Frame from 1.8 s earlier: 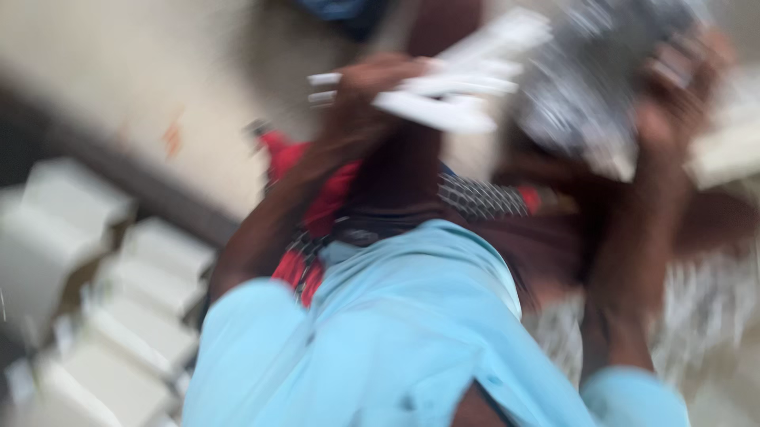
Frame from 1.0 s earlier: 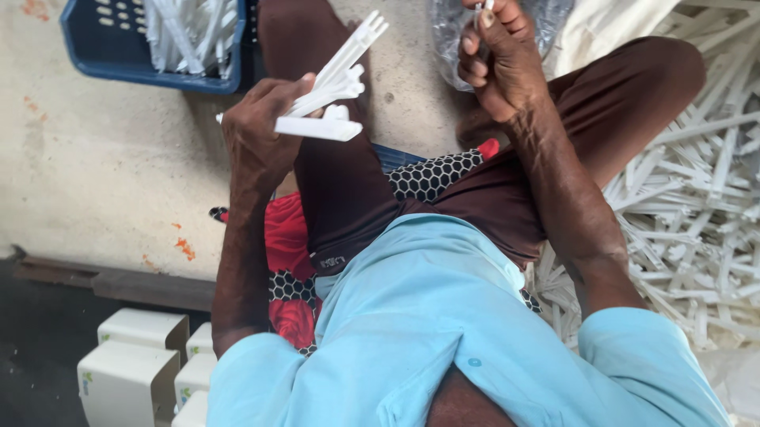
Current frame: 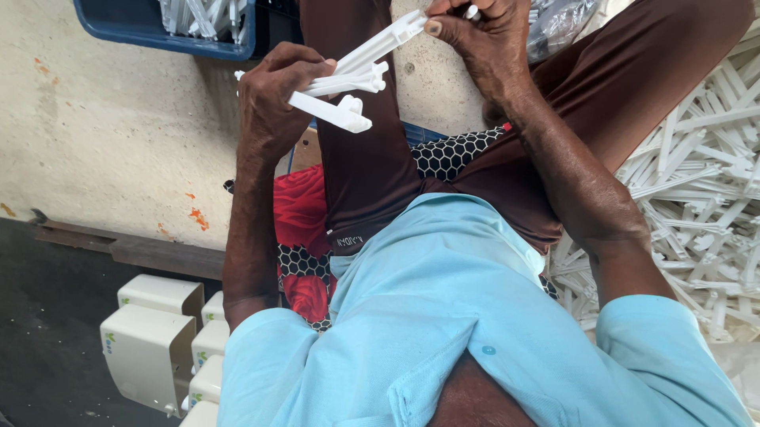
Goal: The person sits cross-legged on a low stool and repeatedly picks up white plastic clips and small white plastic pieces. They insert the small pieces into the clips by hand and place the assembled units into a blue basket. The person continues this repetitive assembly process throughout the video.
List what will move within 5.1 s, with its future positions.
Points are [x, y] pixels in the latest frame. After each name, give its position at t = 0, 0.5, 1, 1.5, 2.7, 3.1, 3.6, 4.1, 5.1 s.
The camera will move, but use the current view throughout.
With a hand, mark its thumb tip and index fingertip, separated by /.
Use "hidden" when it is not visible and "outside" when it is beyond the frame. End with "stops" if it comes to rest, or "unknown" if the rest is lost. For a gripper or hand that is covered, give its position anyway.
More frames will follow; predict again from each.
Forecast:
white plastic clip: [356, 59] [363, 59] [342, 71] [343, 70] stops
white plastic clip: [327, 84] [333, 85] [308, 98] [314, 97] [328, 91] stops
white plastic clip: [315, 107] [324, 107] [298, 124] [301, 121] [315, 112] stops
left hand: [339, 84]/[330, 65] [342, 80]/[335, 64] [320, 85]/[320, 71] [325, 82]/[320, 72] [330, 79]/[329, 68] [329, 80]/[325, 67] [329, 78]/[322, 68] [330, 83]/[323, 69] [322, 78]/[322, 70]
right hand: [430, 22]/[436, 14] [436, 27]/[441, 15] [419, 48]/[413, 40] [433, 44]/[429, 51] [446, 47]/[442, 50] [436, 38]/[437, 42] [426, 36]/[425, 47] [424, 43]/[432, 58] [428, 44]/[430, 51]

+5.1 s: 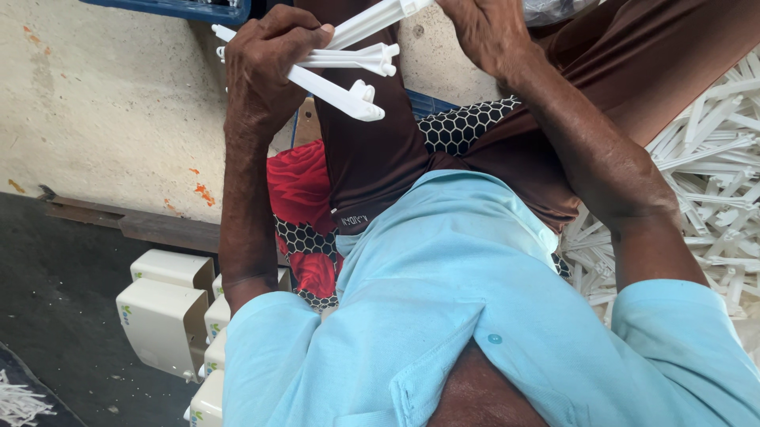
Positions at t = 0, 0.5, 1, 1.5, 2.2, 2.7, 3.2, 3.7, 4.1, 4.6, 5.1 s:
white plastic clip: [325, 58] [326, 58] [323, 56] [325, 56] [329, 57] [334, 58] [344, 61] [350, 64] [348, 64] [352, 63] [363, 72]
white plastic clip: [312, 82] [315, 81] [309, 78] [312, 78] [315, 78] [322, 79] [331, 83] [336, 86] [337, 86] [340, 85] [350, 94]
left hand: [324, 44]/[324, 36] [325, 43]/[324, 35] [325, 44]/[324, 36] [326, 42]/[322, 36] [326, 41]/[326, 33] [326, 36]/[325, 39] [331, 36]/[331, 40] [335, 39]/[336, 40] [334, 40]/[334, 43] [336, 39]/[334, 46] [340, 44]/[344, 39]

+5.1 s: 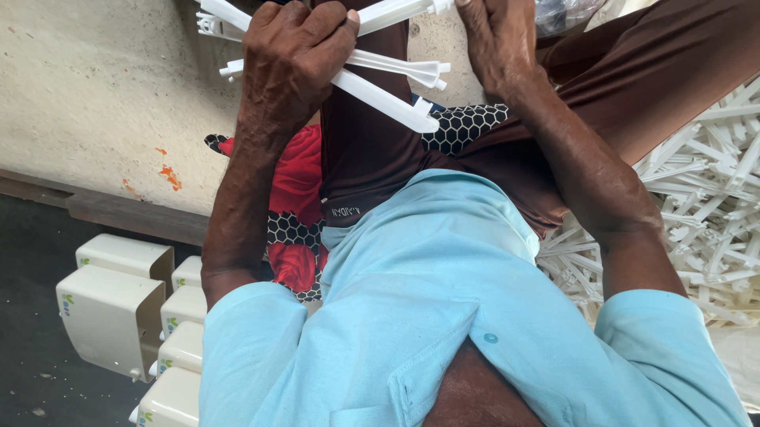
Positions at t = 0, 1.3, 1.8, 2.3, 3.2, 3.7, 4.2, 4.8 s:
white plastic clip: [362, 59] hidden [362, 28] [381, 57] outside [334, 8] [361, 18] [370, 22]
white plastic clip: [347, 81] hidden [321, 26] [365, 82] outside outside [326, 11] [330, 9]
right hand: [463, 0]/[472, 23] outside outside [418, 67]/[425, 89] [365, 130]/[372, 115] outside outside outside

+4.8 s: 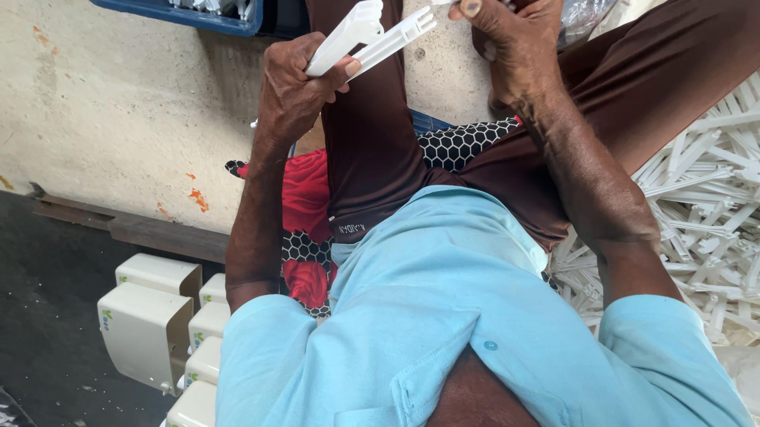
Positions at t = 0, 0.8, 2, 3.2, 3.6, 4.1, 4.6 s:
white plastic clip: [373, 53] [376, 65] [371, 72] [374, 74] stops
white plastic clip: [336, 45] [345, 61] [347, 66] stops
handful of small white plastic pins: [457, 4] [491, 23] hidden hidden hidden hidden hidden
right hand: [467, 1]/[468, 13] [453, 27]/[464, 26] [459, 34]/[463, 44] [449, 44]/[461, 54] [456, 48]/[460, 54] [451, 48]/[463, 57] [451, 45]/[470, 58]

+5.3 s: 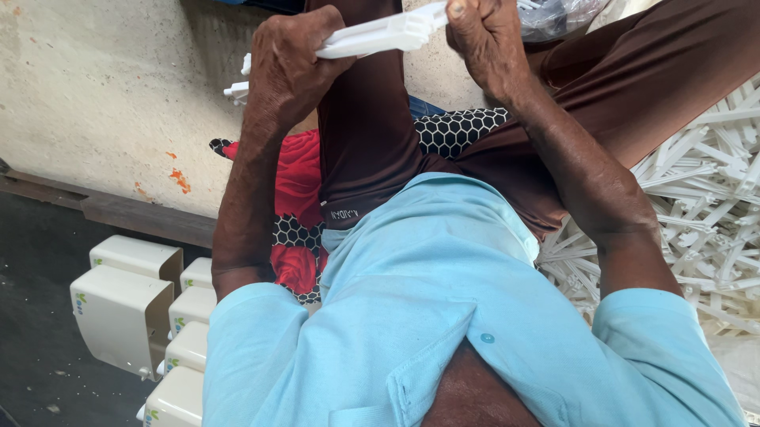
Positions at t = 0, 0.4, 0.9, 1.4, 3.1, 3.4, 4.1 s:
white plastic clip: [362, 31] [364, 33] [362, 31] [368, 50] hidden hidden hidden
white plastic clip: [347, 46] [348, 49] [348, 48] [348, 39] hidden hidden [365, 20]
right hand: [459, 11]/[466, 43] [449, 14]/[468, 42] [446, 16]/[460, 38] [447, 20]/[458, 34] outside outside outside

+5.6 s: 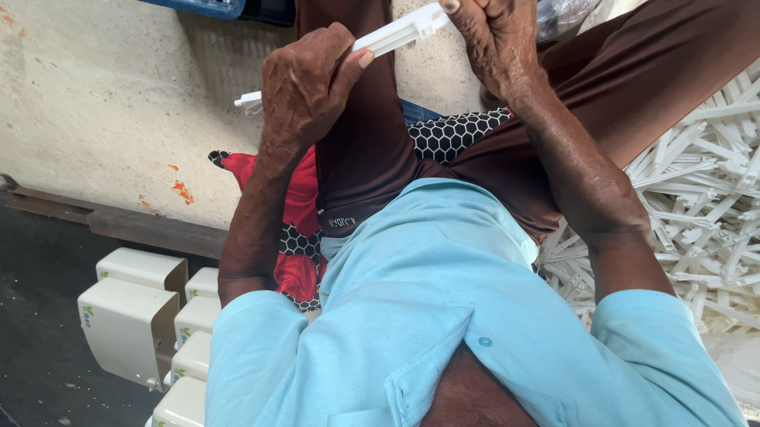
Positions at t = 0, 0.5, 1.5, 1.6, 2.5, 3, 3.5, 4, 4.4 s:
right hand: [449, 4]/[461, 30] [455, 19]/[459, 19] [454, 16]/[465, 42] [465, 12]/[465, 29] [453, 33]/[463, 45] [450, 34]/[458, 45] [448, 32]/[458, 41] [458, 44]/[461, 40] [453, 22]/[463, 40]

